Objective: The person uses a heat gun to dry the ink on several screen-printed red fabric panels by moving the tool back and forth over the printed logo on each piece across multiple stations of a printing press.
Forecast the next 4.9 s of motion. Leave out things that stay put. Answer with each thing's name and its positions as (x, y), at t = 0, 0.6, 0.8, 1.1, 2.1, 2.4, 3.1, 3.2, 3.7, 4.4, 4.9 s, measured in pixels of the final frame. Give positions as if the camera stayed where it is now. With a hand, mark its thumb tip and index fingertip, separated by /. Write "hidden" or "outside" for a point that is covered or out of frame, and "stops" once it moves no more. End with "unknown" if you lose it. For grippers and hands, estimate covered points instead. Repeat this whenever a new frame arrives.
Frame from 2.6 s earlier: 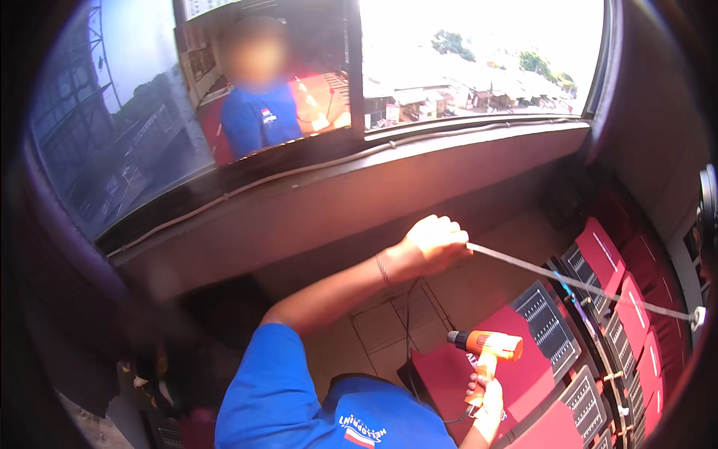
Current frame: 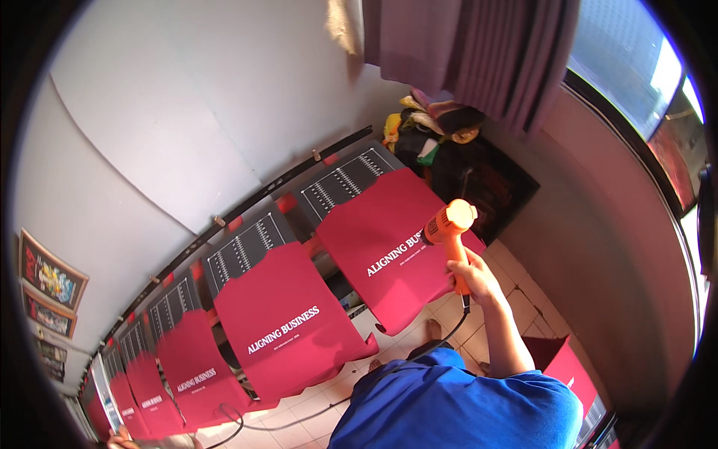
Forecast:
orange heat gun: (451, 228) (453, 194) (451, 194) (449, 194) (441, 197) (434, 203) (425, 211) (424, 210) (418, 212) (405, 221) (396, 227)
grey power cord: hidden (313, 446) (305, 443) (302, 432) (285, 419) (285, 420) (288, 421) (288, 424) (284, 424) (284, 429) (287, 432)
right hand: (450, 263)/(446, 250) (465, 214)/(464, 219) (463, 216)/(462, 219) (464, 213)/(464, 219) (456, 219)/(457, 225) (453, 223)/(455, 230) (444, 233)/(448, 239) (442, 234)/(446, 240) (437, 234)/(439, 240) (428, 241)/(432, 247) (420, 247)/(423, 251)

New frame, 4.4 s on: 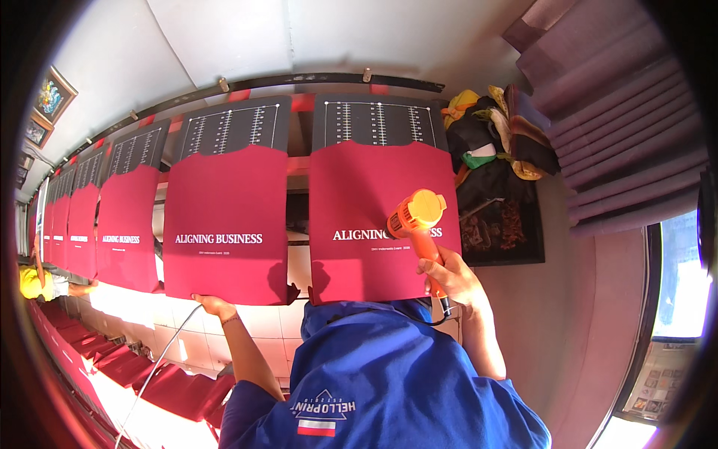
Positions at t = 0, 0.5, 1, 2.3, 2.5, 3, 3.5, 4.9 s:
orange heat gun: (416, 220) (403, 219) (390, 220) (351, 221) (355, 220) (399, 237) (448, 239) (242, 227)
grey power cord: (177, 330) (179, 333) (177, 331) (179, 333) (181, 332) (177, 329) (182, 328) (119, 307)
left hand: (193, 290)/(197, 279) (191, 292)/(200, 280) (191, 293)/(201, 283) (191, 294)/(203, 286) (191, 293)/(204, 285) (190, 291)/(203, 284) (190, 290)/(204, 282) (124, 279)/(135, 273)
right hand: (424, 261)/(422, 267) (411, 261)/(411, 263) (403, 259)/(400, 261) (365, 263)/(365, 261) (367, 264)/(365, 257) (408, 280)/(407, 278) (450, 278)/(446, 277) (239, 265)/(249, 266)

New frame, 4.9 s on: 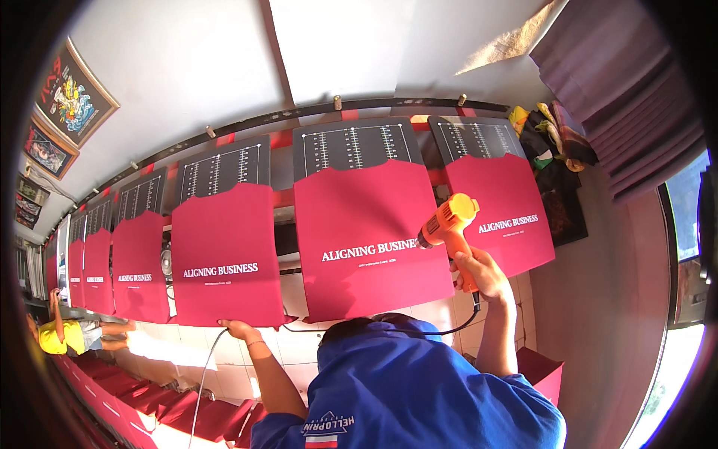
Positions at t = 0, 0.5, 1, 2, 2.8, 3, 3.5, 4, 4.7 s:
orange heat gun: (450, 224) (454, 227) (448, 226) (430, 229) (403, 232) (400, 233) (382, 237) (372, 240) (353, 240)
grey power cord: (211, 351) (213, 355) (216, 353) (214, 353) (209, 357) (209, 358) (203, 355) (197, 355) (204, 356)
left hand: (217, 318)/(227, 309) (215, 319)/(227, 307) (216, 316)/(228, 308) (216, 316)/(226, 308) (215, 317)/(226, 310) (218, 315)/(234, 310) (204, 319)/(219, 315) stops
right hand: (460, 254)/(453, 257) (461, 257)/(456, 261) (455, 259)/(451, 265) (437, 264)/(435, 269) (416, 264)/(416, 269) (409, 265)/(410, 271) (394, 271)/(394, 274) (384, 272)/(384, 276) (365, 273)/(368, 278)

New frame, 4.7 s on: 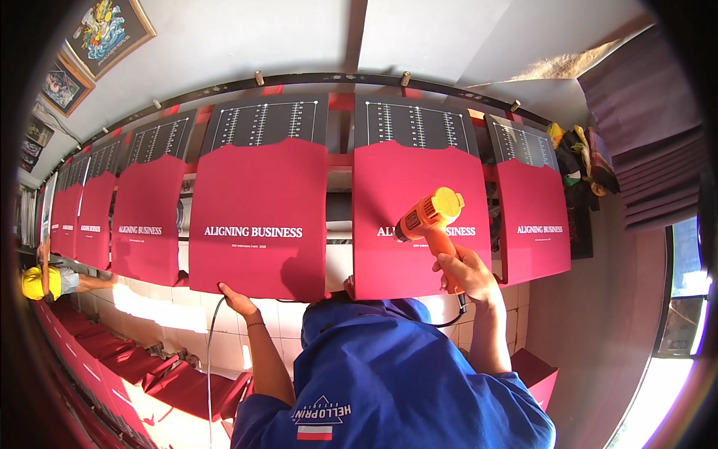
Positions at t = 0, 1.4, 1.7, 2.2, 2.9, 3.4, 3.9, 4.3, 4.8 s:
orange heat gun: (432, 219) (426, 217) (452, 235) (482, 237) (373, 229) (296, 215) (301, 221) (294, 222) (276, 220)
grey power cord: (212, 324) (211, 326) (211, 324) (221, 330) (188, 339) (140, 312) (141, 301) stops
left hand: (219, 283)/(227, 277) (219, 282)/(229, 278) (219, 282)/(230, 278) (233, 290)/(244, 289) (192, 309)/(195, 308) (142, 279)/(155, 278) (139, 267)/(152, 265) (141, 268)/(152, 273) (141, 274)/(138, 273)
right hand: (442, 254)/(438, 260) (436, 256)/(433, 263) (460, 273)/(455, 277) (481, 272)/(476, 273) (385, 272)/(381, 272) (289, 255)/(296, 260) (292, 261)/(300, 263) (287, 263)/(294, 268) (274, 260)/(282, 266)

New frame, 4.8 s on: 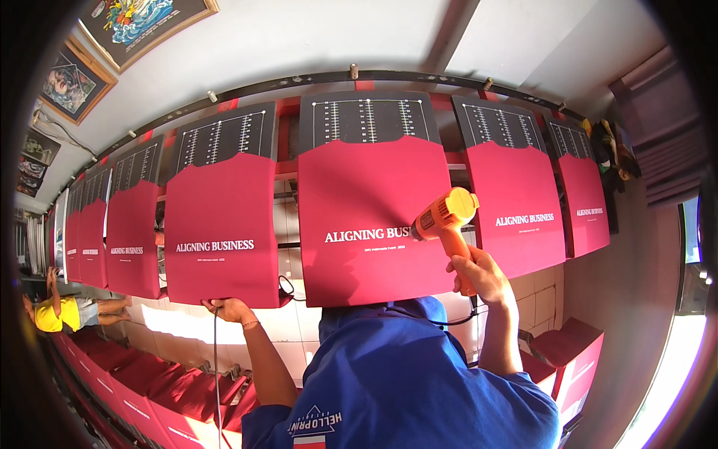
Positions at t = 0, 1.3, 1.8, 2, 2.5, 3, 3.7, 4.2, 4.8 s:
orange heat gun: (447, 219) (420, 218) (402, 217) (390, 220) (372, 219) (357, 221) (337, 224) (380, 241) (433, 240)
grey power cord: (215, 332) (217, 331) (221, 334) (220, 331) (201, 326) (204, 328) (203, 328) (203, 329) (197, 332)
left hand: (212, 299)/(204, 298) (215, 296)/(207, 291) (213, 298)/(205, 296) (212, 298)/(202, 296) (192, 294)/(185, 295) stops
right hand: (456, 257)/(453, 263) (428, 261)/(429, 265) (411, 259)/(412, 267) (400, 260)/(401, 267) (378, 263)/(380, 266) (363, 264)/(367, 271) (345, 268)/(351, 273) (383, 284)/(386, 288) (431, 281)/(432, 284)

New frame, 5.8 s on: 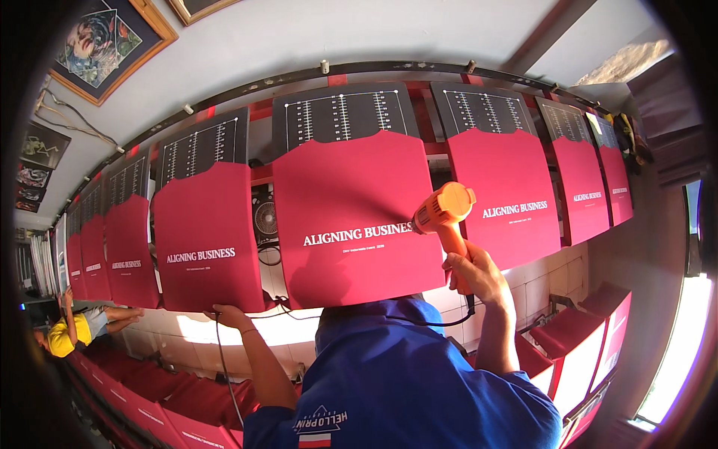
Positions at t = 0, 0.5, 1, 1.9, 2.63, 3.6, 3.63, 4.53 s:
orange heat gun: (444, 214) (443, 218) (432, 214) (404, 217) (371, 220) (338, 224) (336, 224) (304, 230)
left hand: (212, 306)/(204, 310) (211, 308)/(202, 309) (213, 308)/(203, 309) (213, 307)/(203, 308) (205, 309)/(195, 313) (195, 303)/(187, 309) stops
right hand: (451, 254)/(448, 254) (452, 258)/(449, 262) (439, 256)/(437, 258) (416, 259)/(418, 266) (381, 265)/(386, 271) (349, 267)/(354, 272) (348, 267)/(354, 273) (319, 274)/(328, 279)

